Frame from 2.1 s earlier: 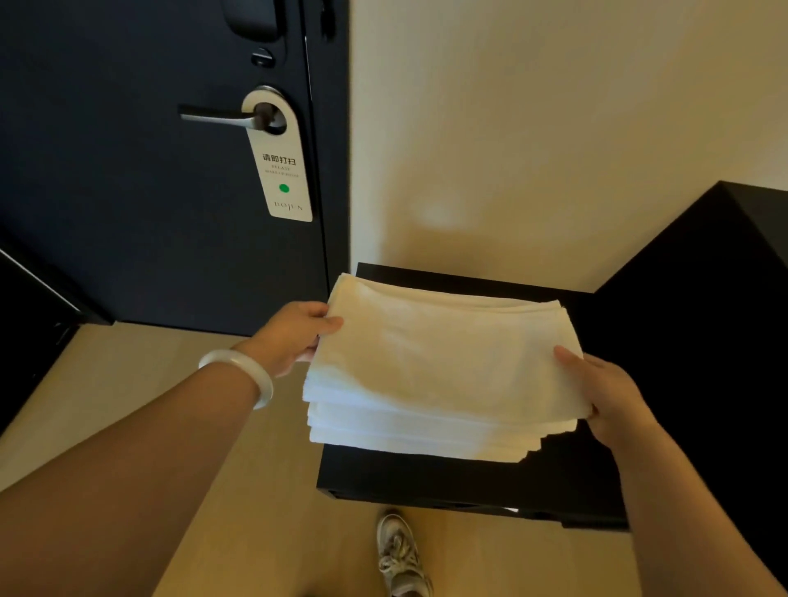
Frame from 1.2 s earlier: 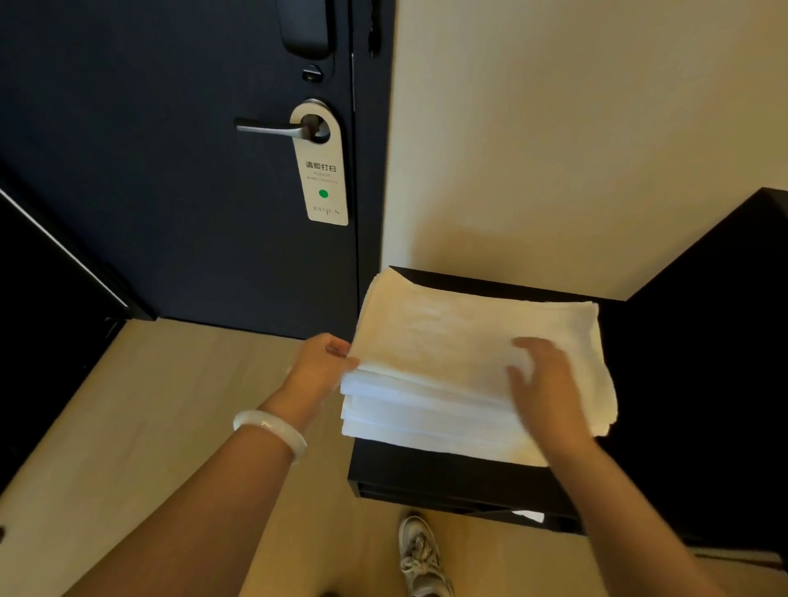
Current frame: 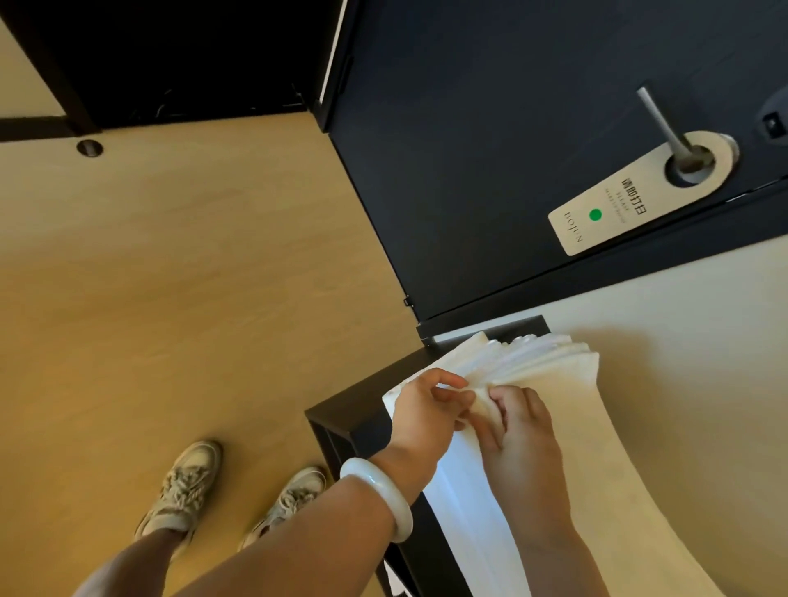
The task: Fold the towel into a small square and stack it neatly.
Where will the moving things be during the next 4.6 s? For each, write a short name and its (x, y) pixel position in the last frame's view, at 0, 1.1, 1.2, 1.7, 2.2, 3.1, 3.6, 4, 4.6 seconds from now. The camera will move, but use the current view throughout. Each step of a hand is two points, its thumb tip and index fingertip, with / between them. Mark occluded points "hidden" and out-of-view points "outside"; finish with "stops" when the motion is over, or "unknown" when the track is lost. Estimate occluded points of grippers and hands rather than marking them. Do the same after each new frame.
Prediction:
folded white towel: (597, 517) (593, 505) (592, 503) (630, 525) (634, 536) (642, 538) (605, 531) (619, 529) (601, 517)
stack of folded white towels: (486, 529) (486, 529) (486, 529) (522, 544) (517, 543) (572, 587) (518, 560) (534, 561) (517, 546)
left hand: (468, 393)/(470, 388) (429, 417)/(460, 389) (438, 402)/(461, 385) (528, 393)/(501, 386) (531, 403)/(522, 399) (485, 348)/(482, 361) (406, 401)/(426, 394) (445, 400)/(455, 395) (525, 406)/(488, 382)
right hand: (473, 415)/(486, 399) (459, 411)/(502, 384) (479, 408)/(505, 390) (509, 516)/(481, 460) outside (546, 475)/(580, 458) (456, 420)/(511, 393) (480, 437)/(518, 402) (526, 517)/(522, 488)

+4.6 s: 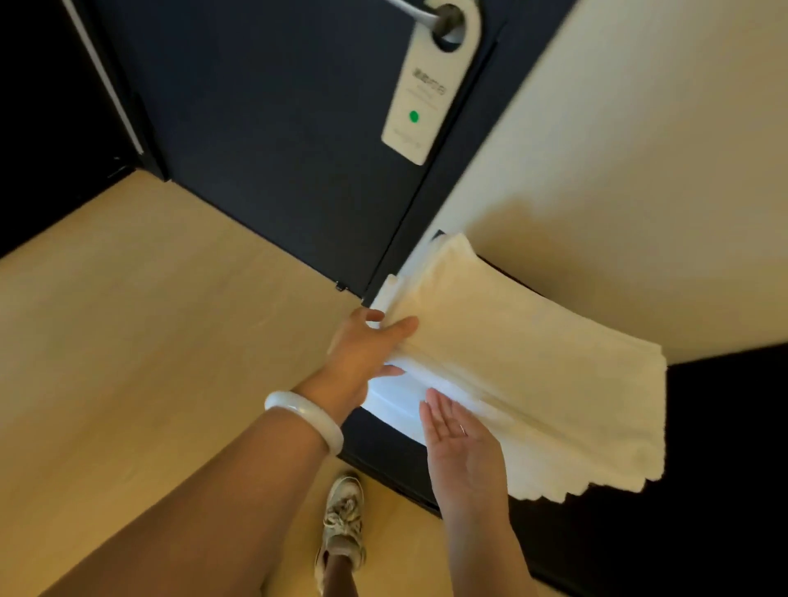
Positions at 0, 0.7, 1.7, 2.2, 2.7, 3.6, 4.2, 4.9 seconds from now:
folded white towel: (532, 366) (515, 350) (520, 358) (535, 360) stops
stack of folded white towels: (499, 431) (457, 413) (460, 418) (491, 440) (491, 440) (463, 418) (465, 415) (477, 426)
left hand: (419, 317)/(389, 316) (404, 316)/(388, 322) (381, 313)/(386, 324) (319, 334)/(345, 333) (336, 370)/(345, 351) (388, 300)/(388, 297) (358, 323)/(364, 332) (395, 299)/(395, 299)
right hand: (477, 405)/(467, 383) (559, 456)/(554, 442) (543, 451)/(517, 446) (423, 315)/(441, 296) (402, 316)/(423, 277) (406, 314)/(420, 280) (404, 311)/(416, 278) (428, 308)/(439, 275)

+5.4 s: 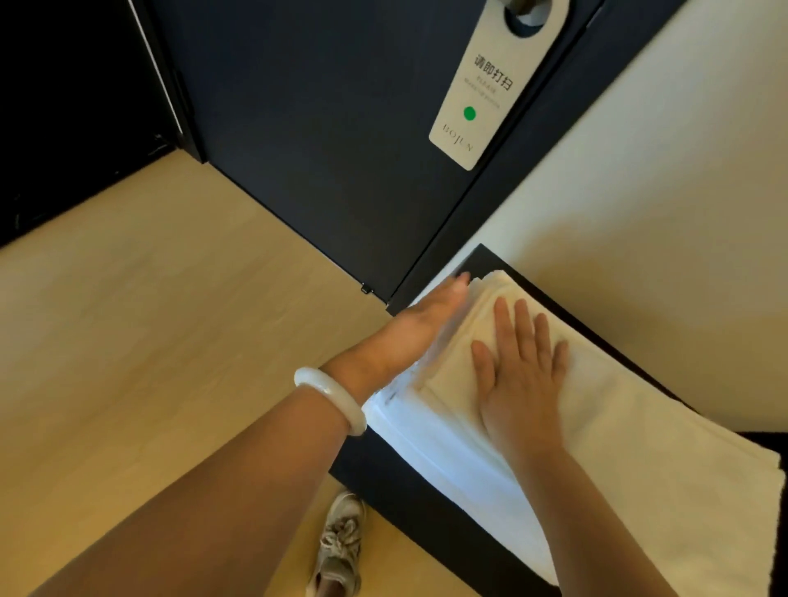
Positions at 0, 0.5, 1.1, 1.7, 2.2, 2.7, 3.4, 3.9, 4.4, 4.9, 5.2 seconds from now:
folded white towel: (603, 443) (603, 443) (585, 426) (598, 433) (586, 418) (580, 420) (587, 422) (593, 442) stops
left hand: (471, 287)/(477, 282) (497, 381)/(538, 330) (601, 527)/(641, 469) (615, 555)/(621, 458) (608, 550)/(621, 457) (564, 513)/(606, 449) (522, 539)/(521, 514) (525, 491)/(513, 502) (454, 510)/(449, 486) (509, 485)/(567, 422) (466, 478)/(504, 413)
right hand: (481, 342)/(505, 301) (668, 513)/(706, 478) outside outside (760, 534)/outside (708, 553)/(700, 553) (717, 595)/(701, 585) outside outside (596, 565)/(669, 516) (599, 565)/(626, 503)

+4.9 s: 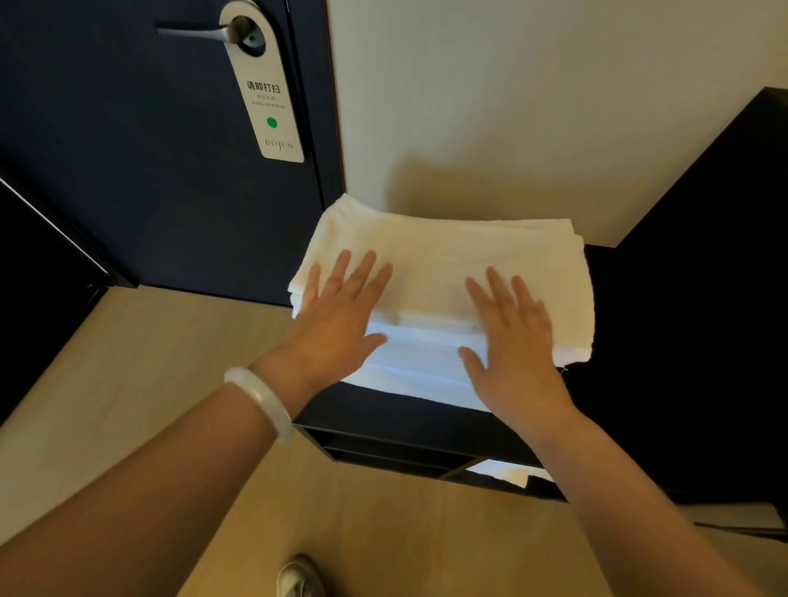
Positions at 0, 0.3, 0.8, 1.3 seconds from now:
left hand: (383, 325)/(385, 256) (359, 341)/(357, 281) (388, 271)/(385, 236) (388, 268)/(385, 230)
right hand: (461, 339)/(476, 275) (472, 343)/(470, 294) (471, 277)/(489, 244) (483, 273)/(495, 241)

